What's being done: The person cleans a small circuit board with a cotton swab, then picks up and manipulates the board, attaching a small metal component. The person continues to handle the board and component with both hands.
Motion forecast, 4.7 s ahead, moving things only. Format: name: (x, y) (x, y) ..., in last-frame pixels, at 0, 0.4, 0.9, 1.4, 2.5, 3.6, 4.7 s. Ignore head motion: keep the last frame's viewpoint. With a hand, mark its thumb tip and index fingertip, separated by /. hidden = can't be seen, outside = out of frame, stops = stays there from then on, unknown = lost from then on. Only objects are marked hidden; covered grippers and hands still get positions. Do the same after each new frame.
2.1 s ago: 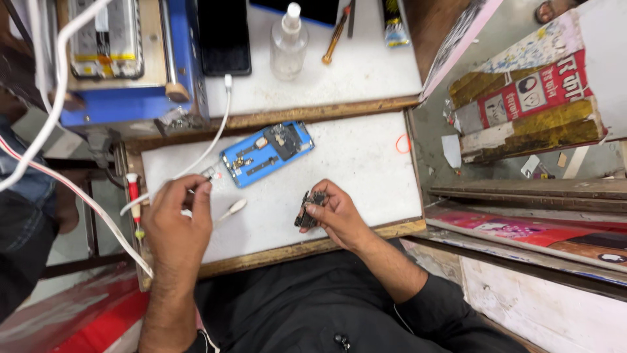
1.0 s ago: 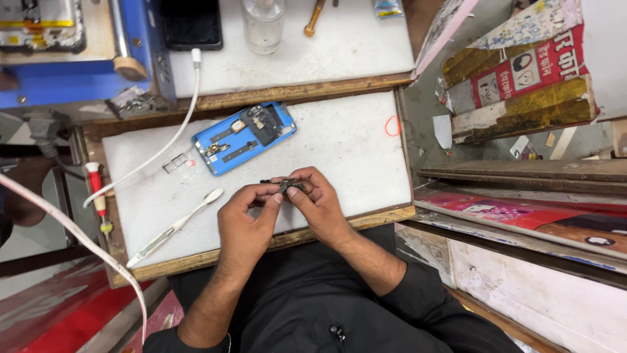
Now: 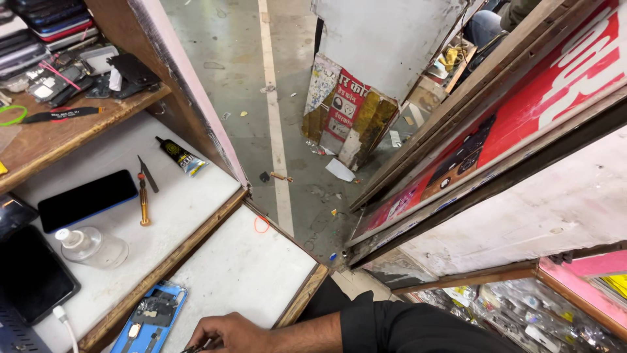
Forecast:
small black circuit board: (204, 346) (248, 236) (268, 210) (270, 204) (267, 207) (270, 204) (266, 201)
left hand: (208, 329)/(200, 332) (247, 250)/(230, 237) (269, 220)/(259, 214) (268, 219)/(256, 212) (260, 216)/(252, 215) (261, 216)/(259, 208) (266, 210)/(263, 205)
right hand: outside/(200, 348) (262, 239)/(264, 231) (280, 210)/(283, 202) (280, 209)/(281, 200) (274, 210)/(277, 205) (285, 204)/(275, 190) (280, 208)/(273, 193)

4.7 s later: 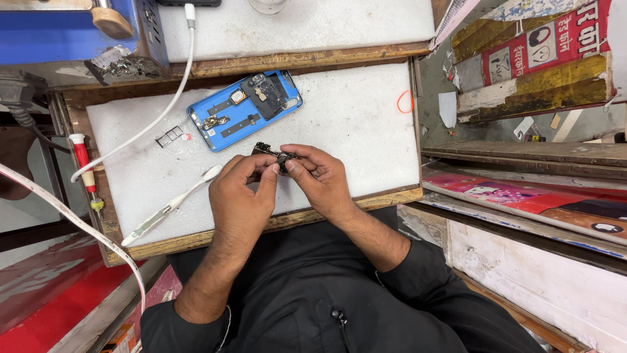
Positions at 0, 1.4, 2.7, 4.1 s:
small black circuit board: (275, 156) (267, 143) (277, 167) (288, 164)
left hand: (276, 166)/(273, 160) (276, 159)/(272, 152) (268, 176)/(266, 170) (270, 174)/(267, 164)
right hand: (290, 166)/(283, 148) (289, 155)/(283, 141) (289, 163)/(286, 140) (285, 174)/(290, 130)

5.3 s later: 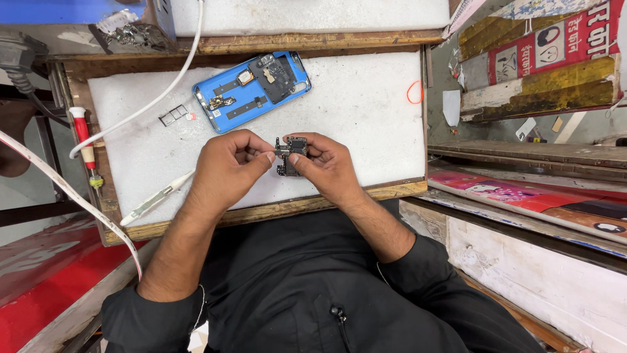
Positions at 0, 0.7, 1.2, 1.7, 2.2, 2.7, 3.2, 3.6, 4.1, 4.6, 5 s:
right hand: (293, 158)/(287, 140) (296, 160)/(287, 144) (296, 161)/(288, 147) (300, 155)/(297, 138) (295, 159)/(295, 145) (296, 161)/(295, 147) (297, 164)/(295, 151) (296, 159)/(301, 149) (294, 156)/(298, 145) (293, 162)/(296, 152) (293, 163)/(298, 155)

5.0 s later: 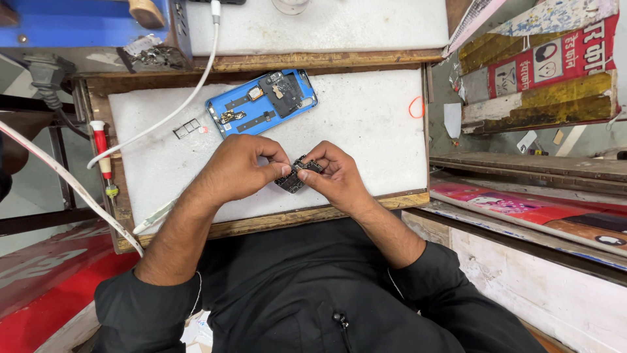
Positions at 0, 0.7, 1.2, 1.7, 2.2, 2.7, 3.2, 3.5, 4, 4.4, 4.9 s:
small black circuit board: (297, 175) (300, 167) (302, 162) (291, 155) (290, 154) (290, 158) (292, 165) (296, 168) (299, 165) (304, 171) (310, 170)
tiny metal component: hidden hidden hidden hidden hidden hidden hidden hidden hidden (287, 161) (300, 170)
left hand: (286, 171)/(285, 166) (283, 174)/(277, 166) (286, 167)/(281, 159) (295, 167)/(290, 159) (296, 167)/(293, 161) (294, 162)/(272, 162) (297, 168)/(283, 143) (292, 162)/(287, 151) (286, 159)/(280, 157) (283, 164)/(277, 162) (296, 176)/(295, 162)
right hand: (302, 174)/(307, 166) (305, 169)/(311, 161) (306, 163)/(305, 147) (311, 157)/(314, 150) (309, 162)/(313, 155) (311, 160)/(315, 156) (312, 160)/(314, 153) (312, 160)/(312, 144) (306, 168)/(308, 138) (311, 165)/(309, 143) (317, 162)/(308, 145)

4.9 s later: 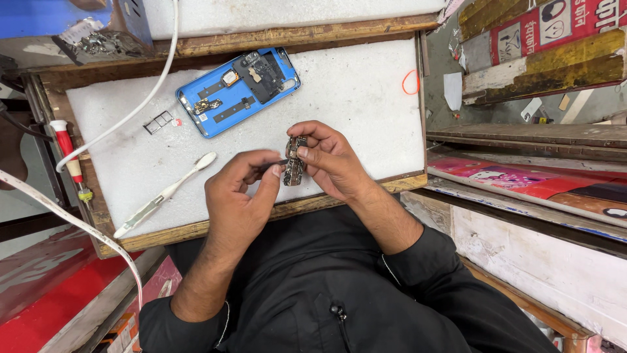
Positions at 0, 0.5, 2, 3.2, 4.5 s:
small black circuit board: (295, 160) (289, 156) (287, 158) (285, 162) (282, 165)
left hand: (278, 169)/(276, 154) (266, 161)/(266, 151) (270, 157)/(272, 146) (272, 160)/(273, 153) (270, 164)/(269, 151)
right hand: (302, 151)/(292, 133) (297, 152)/(290, 132) (294, 155)/(288, 134) (293, 157)/(287, 139) (290, 162)/(284, 145)

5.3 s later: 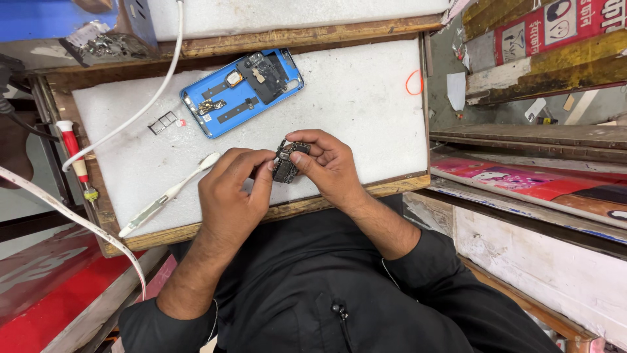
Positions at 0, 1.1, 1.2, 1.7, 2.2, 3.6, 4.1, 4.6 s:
small black circuit board: (288, 161) (287, 162) (286, 162) (282, 166) (283, 165) (291, 158) (291, 147) (288, 148)
left hand: (270, 162)/(270, 153) (275, 158)/(274, 151) (273, 158)/(272, 152) (271, 160)/(270, 155) (274, 158)/(272, 155) (240, 153)/(238, 141) (282, 154)/(274, 147) (280, 150)/(273, 144)
right hand: (295, 156)/(289, 136) (293, 157)/(288, 138) (293, 159)/(287, 139) (288, 164)/(281, 147) (289, 162)/(283, 145) (299, 154)/(300, 141) (294, 154)/(292, 142) (294, 153)/(291, 142)

